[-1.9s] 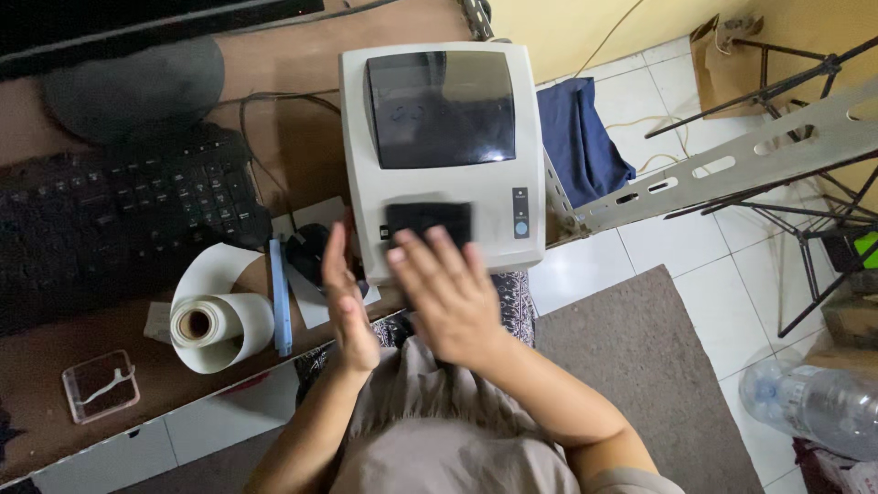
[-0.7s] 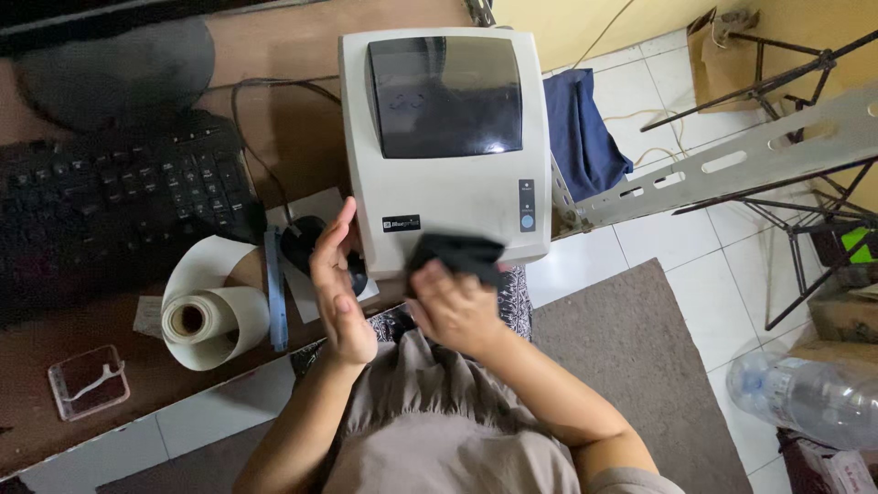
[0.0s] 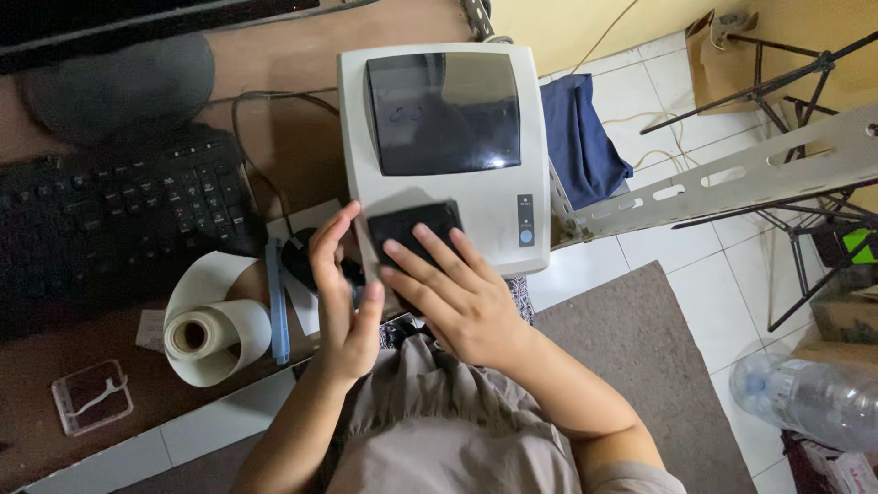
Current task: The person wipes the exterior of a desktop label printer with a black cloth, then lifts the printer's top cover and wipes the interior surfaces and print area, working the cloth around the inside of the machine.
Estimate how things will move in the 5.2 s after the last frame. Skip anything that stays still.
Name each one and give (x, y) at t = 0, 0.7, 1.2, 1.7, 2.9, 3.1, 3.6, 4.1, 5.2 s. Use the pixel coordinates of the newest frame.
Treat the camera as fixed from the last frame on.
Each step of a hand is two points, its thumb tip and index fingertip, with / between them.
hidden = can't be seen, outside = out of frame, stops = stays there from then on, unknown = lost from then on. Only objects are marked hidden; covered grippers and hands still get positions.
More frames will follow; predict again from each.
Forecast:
black cloth: (412, 228) (518, 314) (432, 246) (457, 195) (478, 222) (500, 165) (499, 96) (443, 248) (377, 197)
left hand: (375, 281)/(343, 213) (396, 307)/(388, 273) (413, 278)/(394, 254) (477, 291)/(476, 235) (471, 250)/(444, 174) (470, 247)/(461, 184) (472, 246)/(461, 185) (452, 249)/(428, 180) (402, 216)/(384, 177)
right hand: (422, 305)/(391, 266) (590, 273)/(550, 261) (532, 254)/(537, 225) (536, 253)/(529, 241) (475, 249)/(499, 156) (496, 184)/(528, 91) (504, 117)/(533, 26) (447, 278)/(465, 182) (517, 226)/(519, 174)

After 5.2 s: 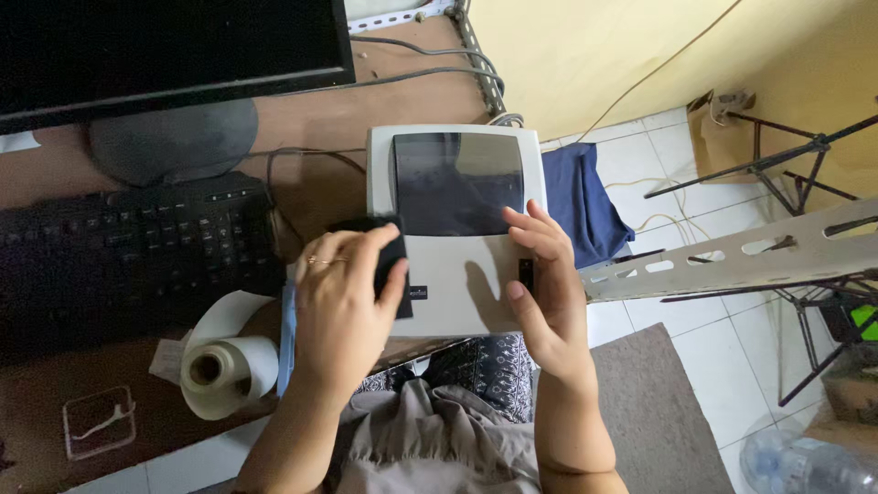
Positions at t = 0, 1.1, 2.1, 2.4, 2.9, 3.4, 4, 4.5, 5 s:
black cloth: (386, 247) (384, 215) (399, 124) (384, 186) (480, 147) (475, 237) (410, 167) (506, 171) (397, 267)
left hand: (406, 264)/(393, 230) (387, 209)/(384, 164) (438, 156)/(458, 108) (428, 232)/(461, 169) (477, 198)/(545, 148) (471, 297)/(488, 279) (428, 304)/(423, 282) (416, 300)/(400, 269) (396, 292)/(378, 228)
right hand: (510, 280)/(513, 234) (506, 285)/(503, 241) (526, 280)/(529, 238) (525, 278)/(527, 238) (529, 276)/(545, 232) (515, 277)/(523, 242) (428, 225)/(412, 159) (526, 231)/(512, 167) (403, 348)/(385, 297)

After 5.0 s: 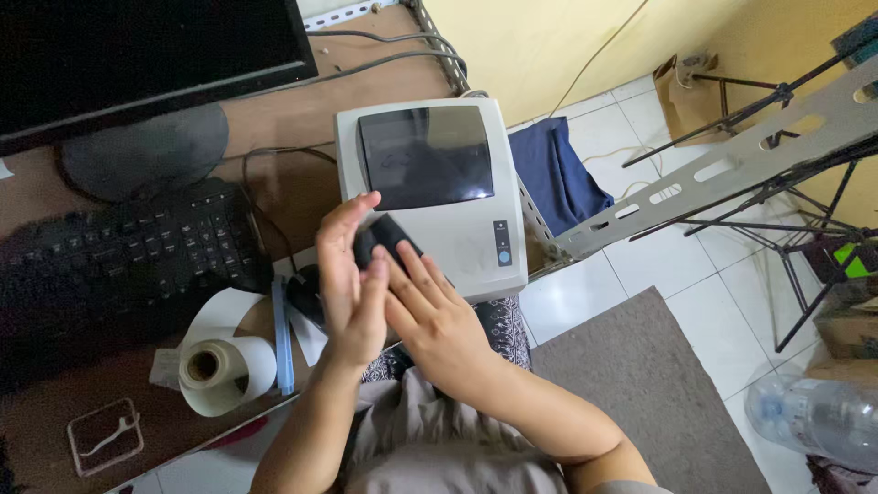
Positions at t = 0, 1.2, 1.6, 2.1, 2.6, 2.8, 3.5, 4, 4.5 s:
black cloth: (381, 240) (328, 315) (328, 206) (328, 257) (327, 315) (337, 254) (451, 280) (514, 135) (512, 232)
left hand: (381, 259)/(357, 200) (285, 308)/(254, 247) (282, 307)/(253, 251) (278, 307)/(244, 259) (278, 311)/(241, 260) (271, 318)/(240, 263) (382, 308)/(363, 267) (496, 312)/(509, 247) (485, 313)/(491, 248)
right hand: (396, 318)/(373, 270) (381, 302)/(341, 286) (354, 203)/(352, 193) (361, 196)/(358, 189) (340, 298)/(314, 303) (372, 278)/(361, 270) (458, 314)/(453, 308) (543, 174)/(517, 136) (520, 265)/(518, 228)

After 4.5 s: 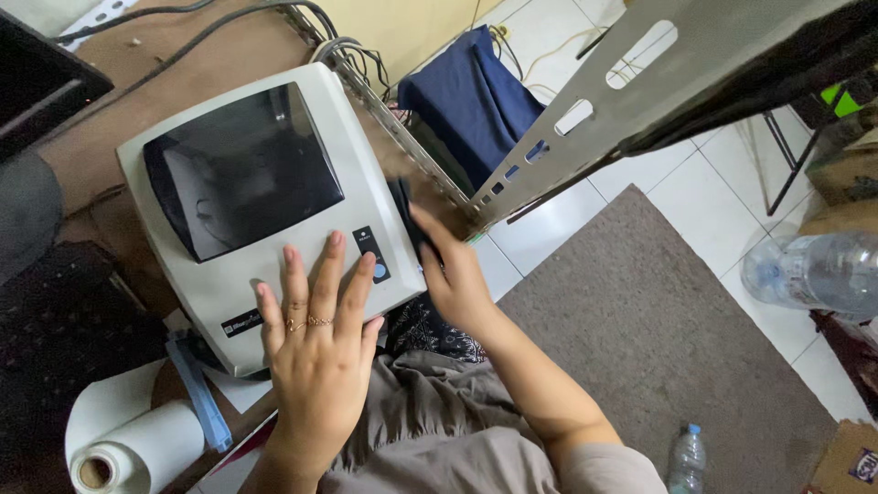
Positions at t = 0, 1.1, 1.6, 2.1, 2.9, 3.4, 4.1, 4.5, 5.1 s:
black cloth: (409, 217) (437, 243) (451, 260) (462, 276) (442, 260) (421, 222) (380, 130) (383, 118) (376, 93)
white label printer's top cover: (270, 220) (270, 220) (301, 203) (301, 201) (268, 188) (260, 142) (212, 35) (256, 14) (218, 10)
left hand: (386, 324)/(366, 255) (310, 333)/(245, 327) (296, 336)/(239, 337) (295, 338)/(243, 336) (158, 370)/(159, 307) (110, 331)/(93, 266) (106, 258)/(77, 162) (151, 211)/(104, 130) (74, 154)/(61, 68)
right hand: (427, 251)/(414, 212) (466, 263)/(454, 239) (456, 254)/(451, 240) (432, 272)/(446, 246) (464, 238)/(456, 177) (438, 171)/(457, 121) (389, 114)/(402, 35) (384, 107)/(381, 48) (382, 85)/(370, 19)

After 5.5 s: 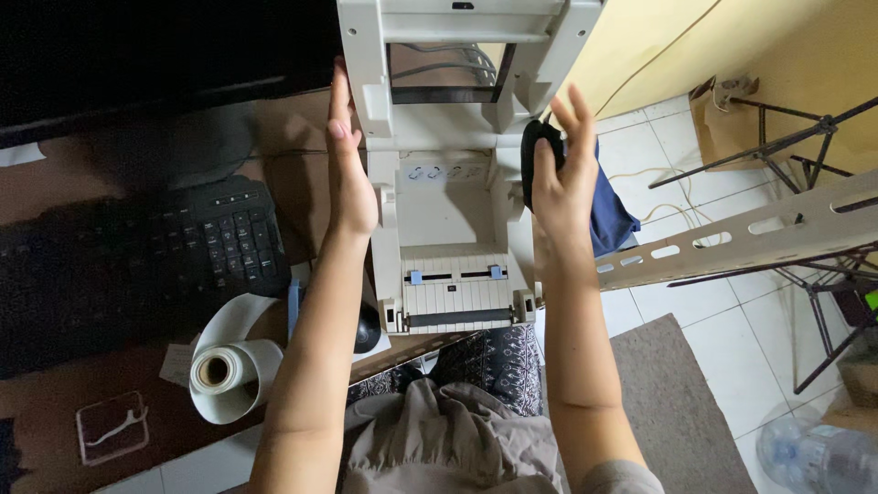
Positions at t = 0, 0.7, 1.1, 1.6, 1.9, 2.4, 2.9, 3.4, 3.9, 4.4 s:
black cloth: (539, 154) (517, 221) (513, 236) (540, 220) (500, 143) (503, 161) (521, 236) (526, 276) (498, 284) (347, 226)
left hand: (335, 130)/(336, 65) (427, 290)/(412, 244) (427, 287)/(417, 247) (430, 288)/(418, 248) (429, 289)/(417, 251) (429, 291)/(427, 264) (427, 291)/(427, 266) (426, 288)/(426, 265) (426, 301)/(418, 263) (361, 256)/(355, 233)
right hand: (545, 144)/(571, 95) (522, 248)/(515, 228) (522, 260)/(510, 242) (543, 227)/(548, 206) (520, 157)/(504, 137) (524, 187)/(505, 160) (536, 254)/(522, 227) (552, 289)/(530, 275) (513, 286)/(510, 264) (522, 249)/(525, 228)

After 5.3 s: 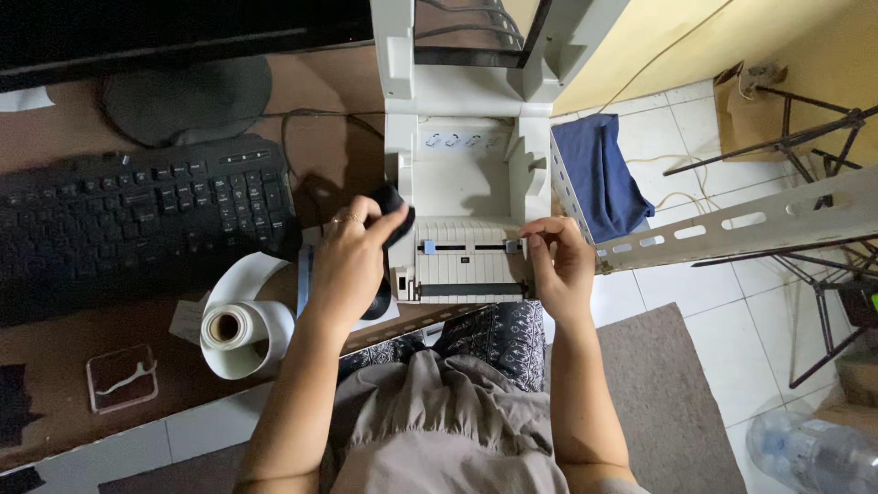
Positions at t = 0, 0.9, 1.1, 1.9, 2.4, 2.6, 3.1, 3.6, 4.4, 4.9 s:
black cloth: (392, 214) (397, 117) (394, 150) (391, 235) (392, 261) (453, 304) (478, 285) (460, 282) (444, 261) (421, 290)
left hand: (372, 239)/(403, 208) (384, 144)/(407, 130) (381, 172)/(387, 152) (363, 253)/(379, 232) (362, 276)/(376, 254) (431, 291)/(438, 263) (456, 311)/(433, 242) (440, 302)/(436, 272) (417, 300)/(429, 246) (354, 277)/(433, 245)
right hand: (533, 235)/(528, 230) (537, 233)/(529, 232) (536, 234)/(527, 234) (532, 242)/(525, 239) (533, 241)/(527, 233) (494, 322)/(518, 232) (482, 297)/(495, 244) (475, 305)/(481, 240) (479, 292)/(478, 276) (492, 297)/(511, 263)

